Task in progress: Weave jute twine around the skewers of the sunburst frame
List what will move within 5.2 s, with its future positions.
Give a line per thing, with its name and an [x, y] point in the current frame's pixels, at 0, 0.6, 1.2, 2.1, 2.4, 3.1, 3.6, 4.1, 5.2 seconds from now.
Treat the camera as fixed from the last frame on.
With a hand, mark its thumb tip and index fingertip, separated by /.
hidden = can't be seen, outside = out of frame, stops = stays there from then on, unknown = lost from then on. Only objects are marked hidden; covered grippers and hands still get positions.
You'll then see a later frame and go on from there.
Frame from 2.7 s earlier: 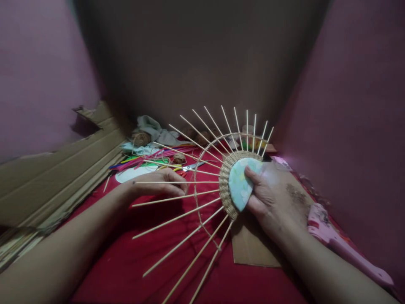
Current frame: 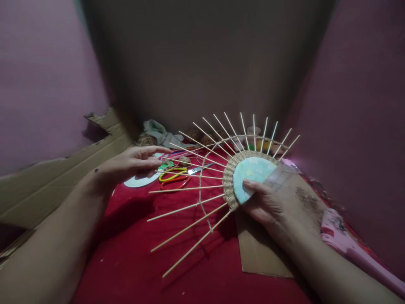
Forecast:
sunburst skewer frame: [230, 173] [229, 172] [232, 170] [236, 165] [231, 167] [232, 167] [230, 167] [226, 170] [232, 153]
left hand: [164, 164]/[173, 156] [189, 197]/[183, 201] [177, 184]/[176, 189] [166, 181]/[169, 182] [196, 207]/[196, 218] [189, 185]/[198, 177] [196, 186]/[203, 181] [199, 186]/[204, 183] [164, 179]/[170, 181]
right hand: [243, 182]/[246, 164] [242, 184]/[244, 166] [244, 180]/[248, 162] [248, 176]/[253, 164] [245, 180]/[249, 166] [244, 179]/[248, 168] [244, 180]/[246, 171] [236, 192]/[228, 183] [228, 172]/[231, 171]

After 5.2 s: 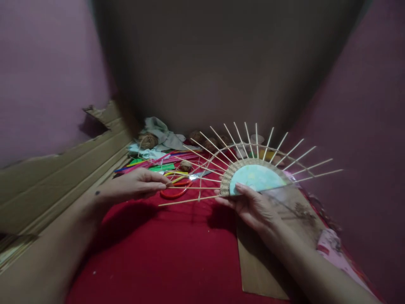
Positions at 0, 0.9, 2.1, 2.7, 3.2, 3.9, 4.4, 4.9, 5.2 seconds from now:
sunburst skewer frame: [240, 165] [223, 171] [232, 172] [243, 169] [247, 169] [228, 182] [227, 187] stops
left hand: [167, 186]/[172, 187] [185, 215]/[182, 218] [194, 199]/[198, 198] [193, 209]/[192, 213] [174, 188]/[175, 186] [201, 201]/[195, 209] [197, 206]/[194, 214] [196, 205]/[193, 213] [193, 202]/[192, 208]
right hand: [235, 186]/[238, 184] [226, 187]/[230, 186] [223, 193]/[227, 190] [222, 188]/[226, 188] [223, 190]/[226, 191] [224, 205]/[229, 206] [207, 217]/[208, 212] [202, 223]/[201, 212] [202, 222]/[202, 211]

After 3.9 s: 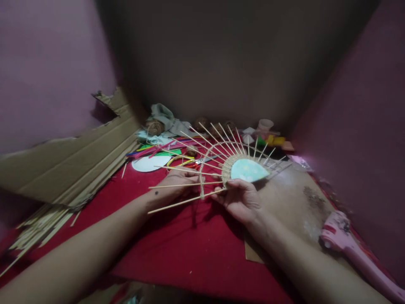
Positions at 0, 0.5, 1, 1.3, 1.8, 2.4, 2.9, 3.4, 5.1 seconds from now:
sunburst skewer frame: [232, 162] [231, 167] [228, 168] [230, 166] [230, 166] [232, 168] [234, 168] [235, 169] [228, 171]
left hand: [206, 181]/[200, 188] [202, 186]/[199, 194] [201, 185]/[199, 193] [198, 182]/[197, 188] [165, 189]/[162, 194] [180, 177]/[180, 179] [200, 169]/[201, 171] [184, 164]/[179, 170] [192, 161]/[198, 149]
right hand: [228, 184]/[233, 185] [212, 194]/[212, 191] [206, 199]/[206, 191] [206, 198]/[207, 190] [208, 198]/[207, 191] [211, 202]/[208, 183] [212, 202]/[208, 187] [213, 191]/[205, 186] [246, 232]/[220, 227]

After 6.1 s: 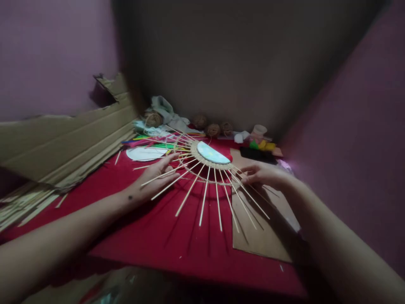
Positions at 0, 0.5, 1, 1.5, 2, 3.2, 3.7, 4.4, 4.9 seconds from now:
sunburst skewer frame: [205, 162] [207, 165] [204, 163] [203, 164] [239, 171] [250, 172] [237, 169] [237, 166] [235, 170]
small ball of jute twine: [188, 146] [188, 146] [188, 146] [188, 146] [188, 146] [175, 137] [173, 143] [160, 119] [146, 125]
right hand: [241, 182]/[234, 175] [238, 175]/[230, 172] [224, 186]/[218, 190] [222, 186]/[221, 191] [249, 182]/[252, 189] [270, 189]/[272, 200] [255, 189]/[258, 200] [258, 188]/[262, 200] [260, 199]/[261, 209]

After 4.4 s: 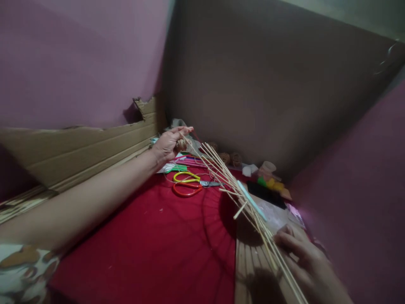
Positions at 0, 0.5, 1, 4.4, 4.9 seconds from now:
sunburst skewer frame: [248, 207] [245, 210] [231, 223] [243, 243] [243, 243]
small ball of jute twine: [181, 144] [167, 148] hidden [141, 185] [141, 185]
red yarn ball: hidden hidden hidden [352, 128] [332, 145]
left hand: [189, 130]/[191, 130] [177, 138]/[177, 138] [174, 160]/[175, 159] [208, 217]/[216, 187] [208, 221]/[213, 192]
right hand: [273, 243]/[277, 260] [274, 258]/[275, 272] [256, 260]/[258, 277] [387, 116]/[388, 119] unknown

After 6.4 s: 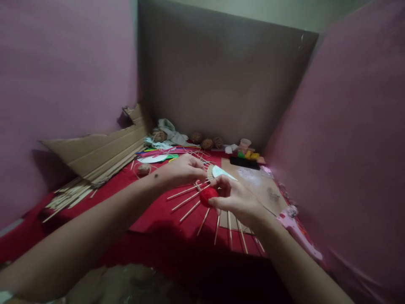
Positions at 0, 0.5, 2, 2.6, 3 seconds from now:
red yarn ball: [209, 197] [213, 192] [224, 201] [240, 186] [241, 176]
left hand: [206, 178]/[199, 183] [210, 182]/[203, 189] [206, 164]/[201, 172] [198, 163]/[193, 170] [193, 173]/[193, 178]
right hand: [208, 202]/[212, 188] [217, 197]/[217, 184] [228, 198]/[223, 186] [245, 187]/[235, 176] [247, 177]/[243, 170]

